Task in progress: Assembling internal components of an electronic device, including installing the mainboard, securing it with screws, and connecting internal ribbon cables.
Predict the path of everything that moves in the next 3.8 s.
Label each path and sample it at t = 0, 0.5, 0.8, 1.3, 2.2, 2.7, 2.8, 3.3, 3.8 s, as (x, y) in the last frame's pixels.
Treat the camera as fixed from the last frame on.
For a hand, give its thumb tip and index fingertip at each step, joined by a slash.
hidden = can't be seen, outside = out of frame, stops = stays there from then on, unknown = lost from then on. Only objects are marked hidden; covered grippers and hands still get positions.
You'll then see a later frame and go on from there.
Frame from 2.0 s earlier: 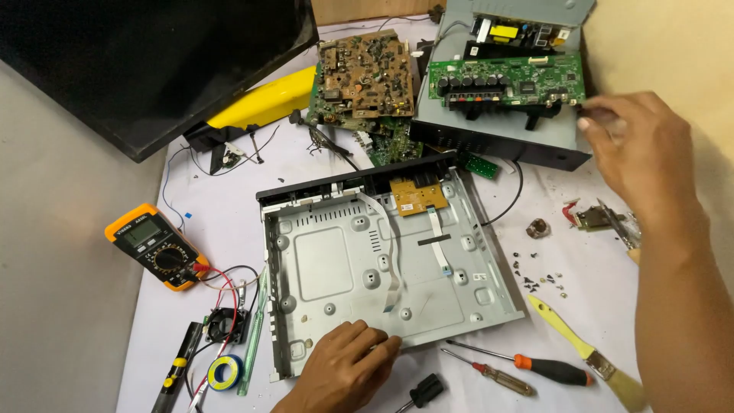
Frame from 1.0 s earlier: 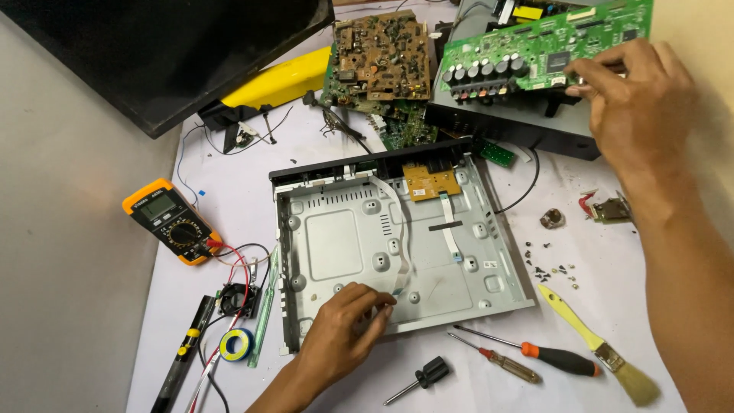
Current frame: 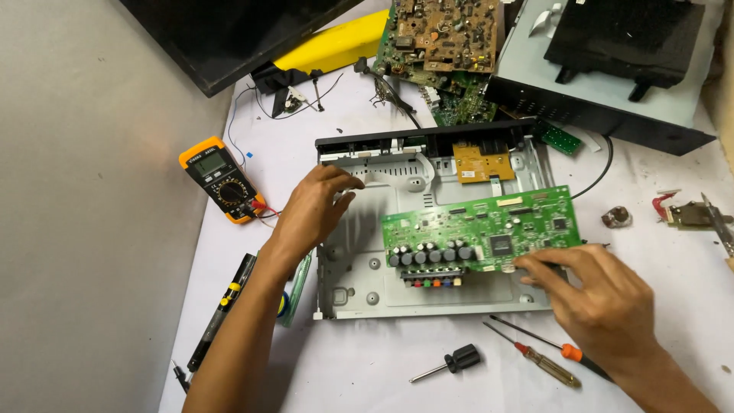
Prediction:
green mainboard with capacitors: (482, 235) (421, 244) (421, 246) (419, 253) (419, 261) (438, 267) (441, 267) stops
long white ribbon cable: (422, 184) (416, 189) (419, 191) (426, 199) stops
left hand: (353, 195)/(362, 186) (342, 220)/(354, 201) (345, 228)/(356, 210) (362, 281)/(364, 263) (354, 280)/(366, 266) (379, 295)/(390, 278) (381, 294)/(392, 279) (383, 297)/(398, 281) (374, 293)/(397, 280)
right hand: (529, 271)/(525, 257) (467, 271)/(462, 260) (463, 283)/(459, 264) (470, 292)/(464, 276) (486, 299)/(461, 278) (513, 298)/(487, 287) (513, 297)/(491, 287) (518, 291)/(495, 291) (527, 284)/(496, 290)

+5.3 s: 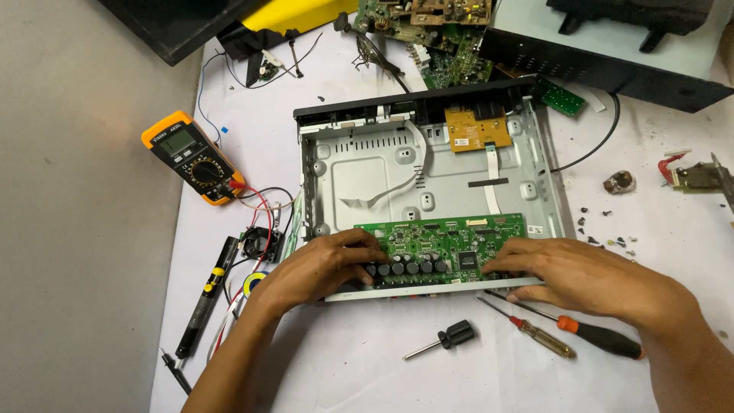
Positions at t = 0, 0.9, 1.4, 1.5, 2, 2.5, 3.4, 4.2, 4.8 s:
yellow-handled paintbrush: (650, 308) (650, 308) (650, 308) (650, 308) (650, 308) (666, 324) (642, 312) (666, 342) (666, 342)
orange and black screwdriver: (573, 327) (573, 327) (573, 327) (573, 327) (573, 327) (573, 327) (574, 337) (625, 351) (625, 351)
left hand: (366, 270)/(387, 261) (369, 304)/(395, 265) (366, 302)/(395, 263) (366, 302)/(395, 264) (373, 302)/(394, 266) (374, 305)/(396, 272) (388, 308)/(400, 275) stops
right hand: (509, 297)/(485, 274) (522, 294)/(487, 275) (523, 295)/(488, 275) (524, 291)/(488, 274) (640, 293)/(632, 251) (627, 290)/(618, 275) (578, 352)/(571, 319) (656, 262)/(650, 253) (633, 240)/(623, 234)

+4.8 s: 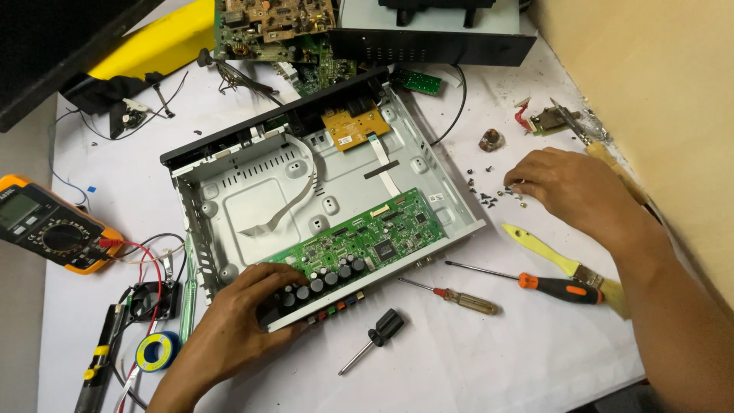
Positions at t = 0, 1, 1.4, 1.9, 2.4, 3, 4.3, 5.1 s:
small screwdriver with clear amber and red handle: (456, 297) (456, 297) (456, 297) (449, 297) (471, 298) (402, 360) (418, 352) (422, 302)
small metal screw: (508, 188) (445, 310) (402, 392) (405, 386) (405, 377) (389, 363) hidden hidden
left hand: (299, 326)/(308, 285) (326, 358)/(310, 316) (399, 395)/(402, 382) (402, 384)/(404, 371) (403, 378)/(406, 374) (398, 363)/(393, 350) (390, 338)/(379, 311) (377, 291)/(386, 261)
right hand: (516, 187)/(509, 185) (470, 331)/(452, 320) (423, 401)/(402, 389) (444, 317)/(441, 285) (468, 307)/(459, 283) (416, 392)/(399, 346) (424, 364)/(399, 323) (420, 309)/(405, 280)

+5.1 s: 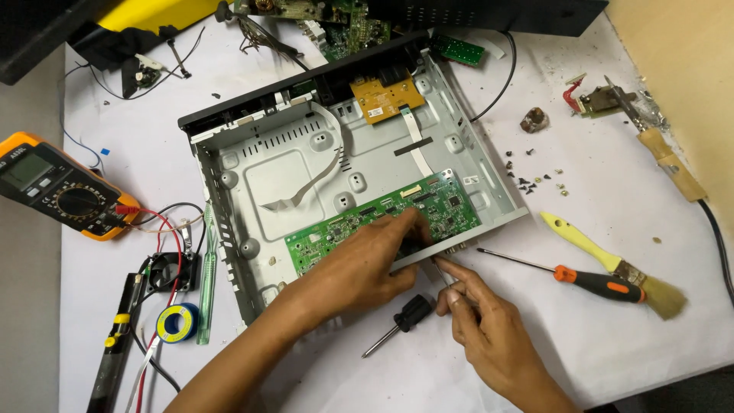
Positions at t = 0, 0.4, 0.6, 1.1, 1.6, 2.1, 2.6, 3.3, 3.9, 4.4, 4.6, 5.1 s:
green mainboard with capacitors: (383, 227) (382, 224) (380, 223) (376, 223) (374, 225) (376, 222) (381, 223) (388, 225) (388, 246) (426, 353) (433, 387) (433, 387)
small screwdriver with clear amber and red handle: (453, 287) (449, 283) (447, 285) (451, 286) (450, 288) (454, 297) (479, 292) (533, 280) stops
stubby black screwdriver: (406, 319) (406, 319) (406, 319) (406, 319) (406, 319) (406, 319) (406, 319) (408, 325) (462, 303) stops
left hand: (413, 275)/(424, 245) (412, 276)/(418, 242) (414, 276)/(415, 242) (412, 275)/(414, 245) (411, 278)/(415, 249) (428, 264)/(455, 256) (426, 266)/(420, 271) (426, 264)/(436, 265) (427, 279)/(455, 265) (437, 282)/(434, 270) (449, 331)/(448, 322) (399, 296)/(383, 280)
right hand: (454, 295)/(437, 264) (453, 294)/(440, 264) (444, 294)/(442, 277) (444, 289)/(447, 291) (447, 277)/(444, 289) (455, 278)/(449, 280) (477, 295)/(474, 287) (417, 336)/(398, 327) (469, 320)/(454, 283) (458, 324)/(462, 298) (459, 324)/(462, 297) (461, 323)/(463, 303)

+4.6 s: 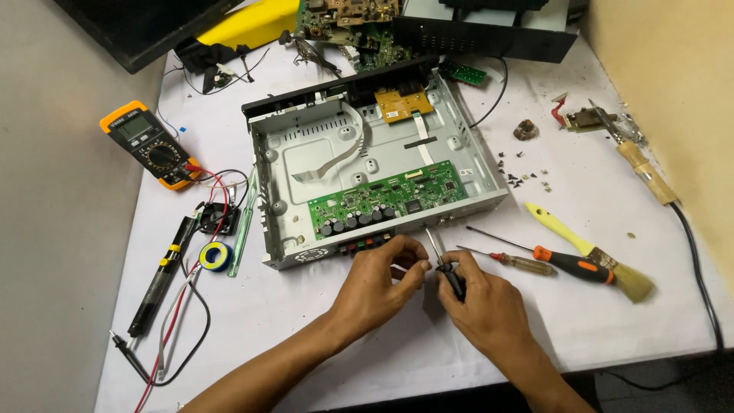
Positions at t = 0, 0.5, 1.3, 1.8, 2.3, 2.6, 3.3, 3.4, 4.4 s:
green mainboard with capacitors: (388, 200) (388, 200) (388, 200) (388, 200) (388, 200) (384, 78) (379, 57) (378, 57) (370, 58)
open metal device chassis: (373, 164) (375, 164) (365, 180) (336, 180) (324, 154) stops
stubby black screwdriver: (446, 270) (449, 271) (488, 209) (464, 158) (438, 96) (436, 158) (433, 162) stops
left hand: (426, 264)/(427, 261) (390, 239)/(378, 224) (381, 252)/(359, 250) (377, 234)/(366, 238) (379, 187)/(370, 186) (384, 163)/(381, 156) (394, 140)/(401, 135) stops
right hand: (442, 281)/(447, 261) (444, 280)/(448, 267) (496, 205)/(488, 200) (490, 133)/(472, 151) (433, 115)/(430, 84) (434, 166)/(430, 163) (431, 166)/(427, 161) (431, 167)/(427, 161) (425, 174)/(428, 158)

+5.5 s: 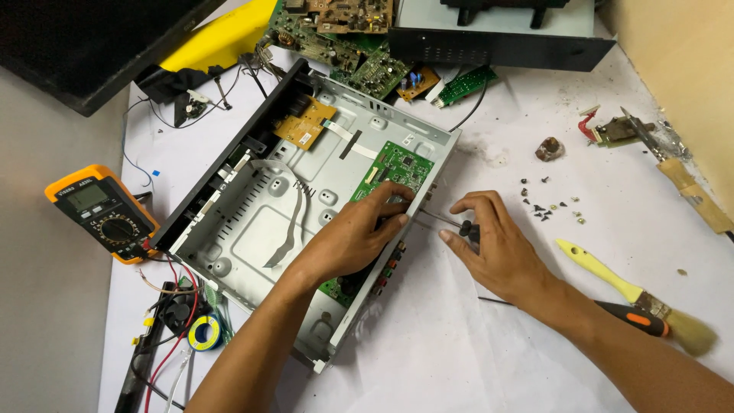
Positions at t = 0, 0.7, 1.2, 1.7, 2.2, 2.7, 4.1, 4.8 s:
stubby black screwdriver: (463, 228) (467, 226) (465, 229) (464, 226) (461, 226) (459, 225) (446, 220) (609, 177)
left hand: (405, 218)/(412, 200) (405, 217)/(412, 200) (406, 216)/(414, 200) (407, 218)/(414, 200) (407, 216)/(416, 199) (407, 216)/(414, 198) (405, 217)/(414, 196) (392, 244)/(402, 219)
right hand: (445, 233)/(456, 216) (453, 228)/(458, 218) (451, 230)/(458, 219) (452, 228)/(458, 219) (449, 227)/(456, 221) (448, 225)/(454, 223) (440, 215)/(437, 229) (584, 172)/(596, 165)

